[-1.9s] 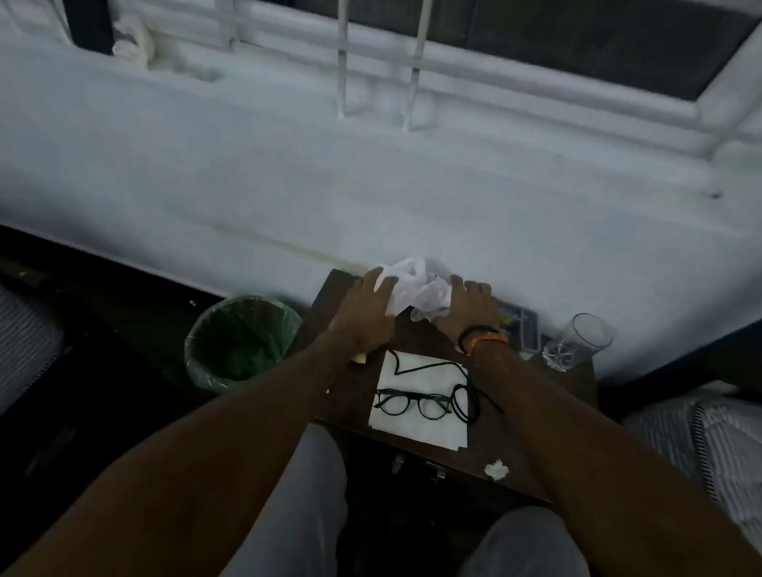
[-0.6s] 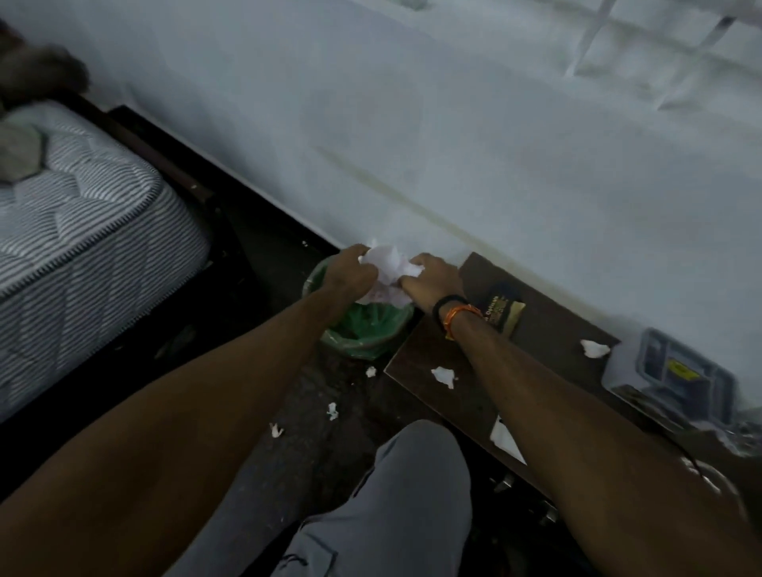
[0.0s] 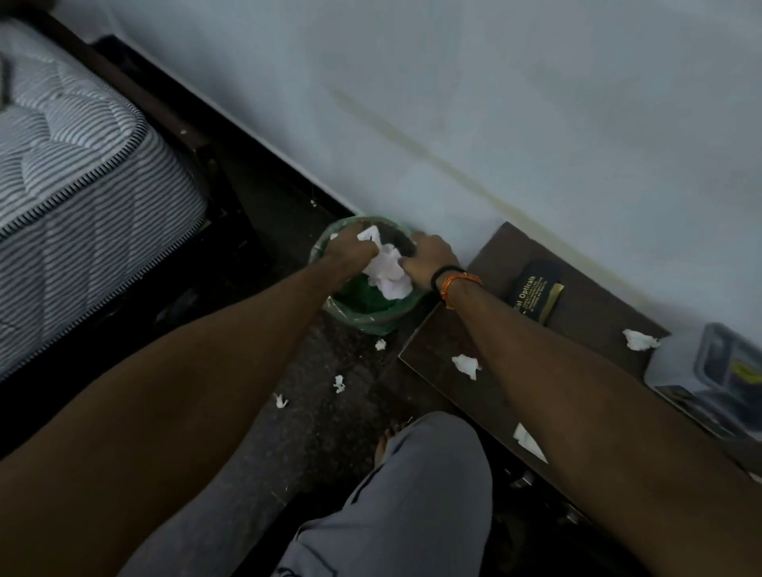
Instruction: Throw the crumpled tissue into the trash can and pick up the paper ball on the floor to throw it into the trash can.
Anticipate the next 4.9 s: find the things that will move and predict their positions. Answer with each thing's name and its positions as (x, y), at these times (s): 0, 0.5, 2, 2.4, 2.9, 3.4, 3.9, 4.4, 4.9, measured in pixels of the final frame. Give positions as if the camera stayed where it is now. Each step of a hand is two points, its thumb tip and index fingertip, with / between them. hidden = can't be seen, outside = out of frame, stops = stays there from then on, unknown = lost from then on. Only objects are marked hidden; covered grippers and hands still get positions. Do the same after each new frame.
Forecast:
large crumpled white tissue: (387, 269) (366, 283) stops
small crumpled tissue piece: (466, 365) (466, 365) (609, 363) hidden hidden hidden hidden hidden hidden
small crumpled tissue piece: (639, 340) (639, 340) (639, 340) (639, 340) (650, 345) (651, 350) (612, 318) (406, 259) (368, 266)
small crumpled tissue piece: outside outside outside (669, 537) (661, 512) (677, 520) (666, 440) (442, 295) (393, 290)
left hand: (377, 249)/(378, 242) (463, 295)/(457, 296) (601, 372)/(621, 384) (642, 356)/(640, 358) (645, 353)/(660, 340) (638, 359)/(647, 357) (616, 345)/(606, 316) (416, 280)/(401, 264) (366, 286)/(373, 257)
right hand: (399, 262)/(406, 249) (542, 244)/(529, 234) (675, 551)/(682, 534) (668, 534)/(663, 526) (666, 509)/(650, 500) (667, 511)/(667, 508) (655, 422)/(650, 419) (459, 282)/(443, 277) (414, 265)/(404, 252)

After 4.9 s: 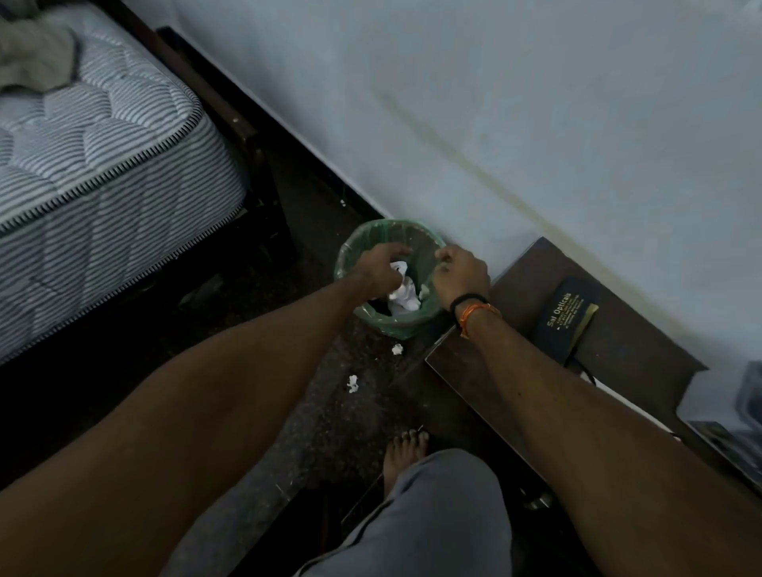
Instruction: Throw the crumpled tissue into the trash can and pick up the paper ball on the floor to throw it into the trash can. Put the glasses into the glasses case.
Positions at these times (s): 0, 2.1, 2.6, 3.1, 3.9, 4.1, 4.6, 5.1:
small white paper ball: hidden (305, 389) (323, 366) (316, 372) (309, 298) (337, 274) hidden hidden
small white paper ball: (396, 349) (396, 349) (382, 349) (363, 355) (338, 308) (370, 276) hidden hidden
left hand: (396, 285)/(404, 259) (311, 390)/(307, 388) (324, 368)/(324, 368) (319, 374)/(319, 373) (312, 300)/(311, 296) (342, 280)/(334, 279) (363, 291)/(365, 281) (459, 299)/(459, 297)
right hand: (446, 269)/(437, 256) (363, 360)/(382, 352) (380, 355)/(382, 356) (354, 367)/(365, 350) (331, 312)/(328, 310) (364, 276)/(360, 276) (398, 278)/(393, 272) (500, 287)/(486, 283)

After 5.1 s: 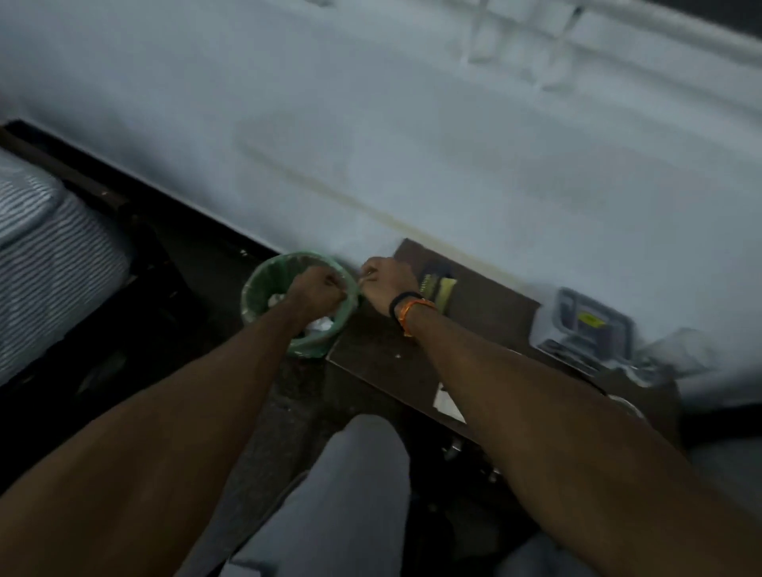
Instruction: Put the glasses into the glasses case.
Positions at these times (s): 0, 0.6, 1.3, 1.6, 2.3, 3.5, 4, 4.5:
black-framed glasses: (484, 390) (484, 390) (484, 390) (484, 390) (488, 391) (520, 305) (456, 316) (447, 324)
black glasses case: (435, 289) (435, 289) (435, 289) (437, 299) (437, 303) (450, 312) stops
left hand: (346, 298)/(347, 297) (490, 341)/(501, 351) (465, 332)/(470, 337) (444, 350)/(453, 329) (440, 339)/(432, 309) (432, 349)/(438, 290) stops
right hand: (374, 279)/(365, 280) (575, 352)/(558, 345) (562, 392)/(550, 387) (505, 417)/(509, 384) (503, 403)/(510, 401) (530, 310)/(529, 314) (471, 312)/(466, 310) (466, 319)/(459, 315)

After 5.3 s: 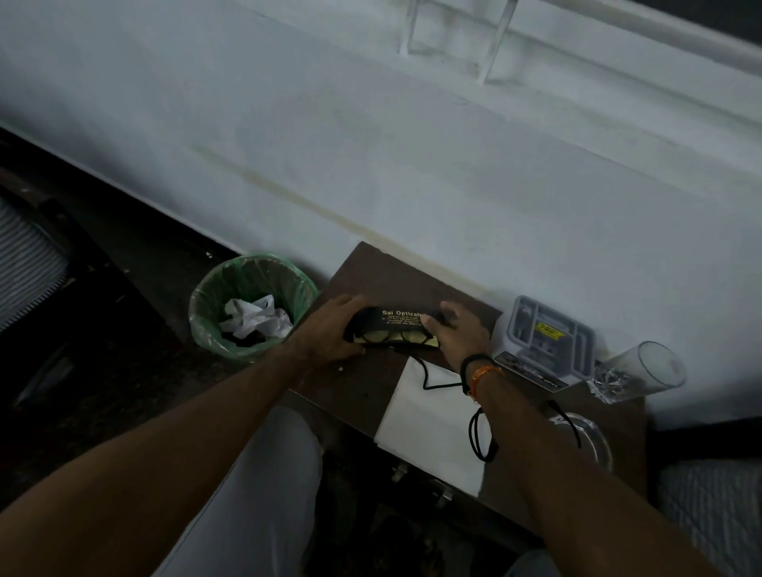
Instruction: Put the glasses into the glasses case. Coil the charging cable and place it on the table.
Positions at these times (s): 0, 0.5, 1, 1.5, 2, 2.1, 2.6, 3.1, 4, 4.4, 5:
black glasses case: (396, 326) (407, 297) (411, 296) (407, 296) (402, 294) (403, 295) (413, 298) stops
black charging cable: (481, 431) (481, 431) (481, 431) (481, 431) (481, 431) (481, 431) (489, 418) (595, 392) (615, 379) (584, 331) (627, 335)
left hand: (365, 351)/(372, 302) (380, 297)/(378, 271) (393, 297)/(380, 272) (386, 297)/(368, 285) (379, 284)/(358, 281) (375, 290)/(361, 284) (419, 381)/(437, 360) (486, 336)/(464, 347) (531, 338)/(547, 346) (498, 295)/(509, 274) (523, 330)/(546, 331)
right hand: (422, 317)/(440, 306) (427, 303)/(435, 296) (425, 298)/(441, 292) (420, 298)/(439, 308) (435, 304)/(444, 304) (447, 313)/(440, 311) (449, 403)/(445, 383) (520, 328)/(519, 310) (549, 318)/(541, 311) (500, 331)/(496, 347) (547, 323)/(544, 324)

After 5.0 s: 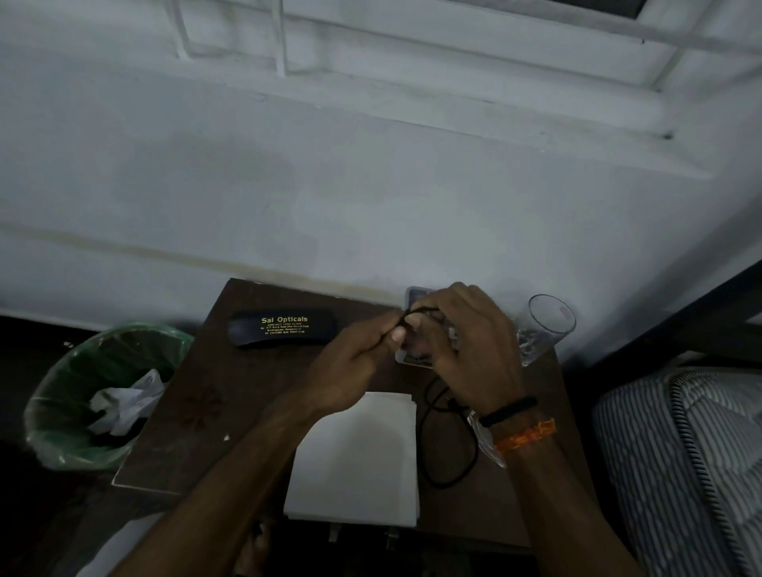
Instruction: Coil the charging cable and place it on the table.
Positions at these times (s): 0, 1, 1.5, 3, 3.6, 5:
black charging cable: (417, 321) (375, 320) (394, 316) (405, 335) (387, 316) (389, 326)
left hand: (401, 327)/(426, 320) (379, 299)/(388, 284) (394, 315)/(404, 296) (410, 316)/(429, 337) (393, 309)/(411, 295) (395, 309)/(408, 316)
right hand: (421, 312)/(419, 314) (407, 337)/(418, 358) (412, 330)/(403, 329) (437, 308)/(438, 313) (414, 348)/(414, 363) (400, 363)/(406, 373)

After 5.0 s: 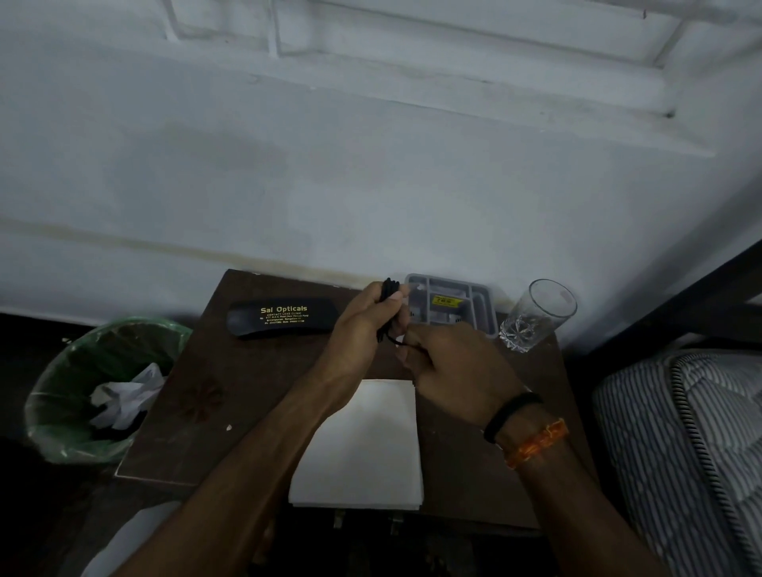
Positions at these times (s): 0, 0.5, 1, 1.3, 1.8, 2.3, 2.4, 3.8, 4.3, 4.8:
black charging cable: (389, 312) (400, 326) (408, 338) (406, 344) (402, 348) (406, 336) (405, 332) (417, 335) (403, 322) (395, 319)
left hand: (396, 295)/(409, 301) (397, 304)/(421, 320) (405, 372)/(423, 364) (400, 375)/(423, 365) (398, 364)/(417, 360) (409, 334)/(409, 340) (407, 330)/(408, 327) (403, 322)/(407, 313) (392, 311)/(392, 302) (387, 306)/(388, 298)
right hand: (402, 349)/(408, 358) (420, 318)/(409, 320) (446, 339)/(413, 316) (429, 350)/(407, 318) (417, 340)/(407, 338) (422, 321)/(416, 329) (426, 317)/(420, 327) (436, 305)/(436, 303) (419, 323)/(418, 303) (407, 324)/(404, 307)

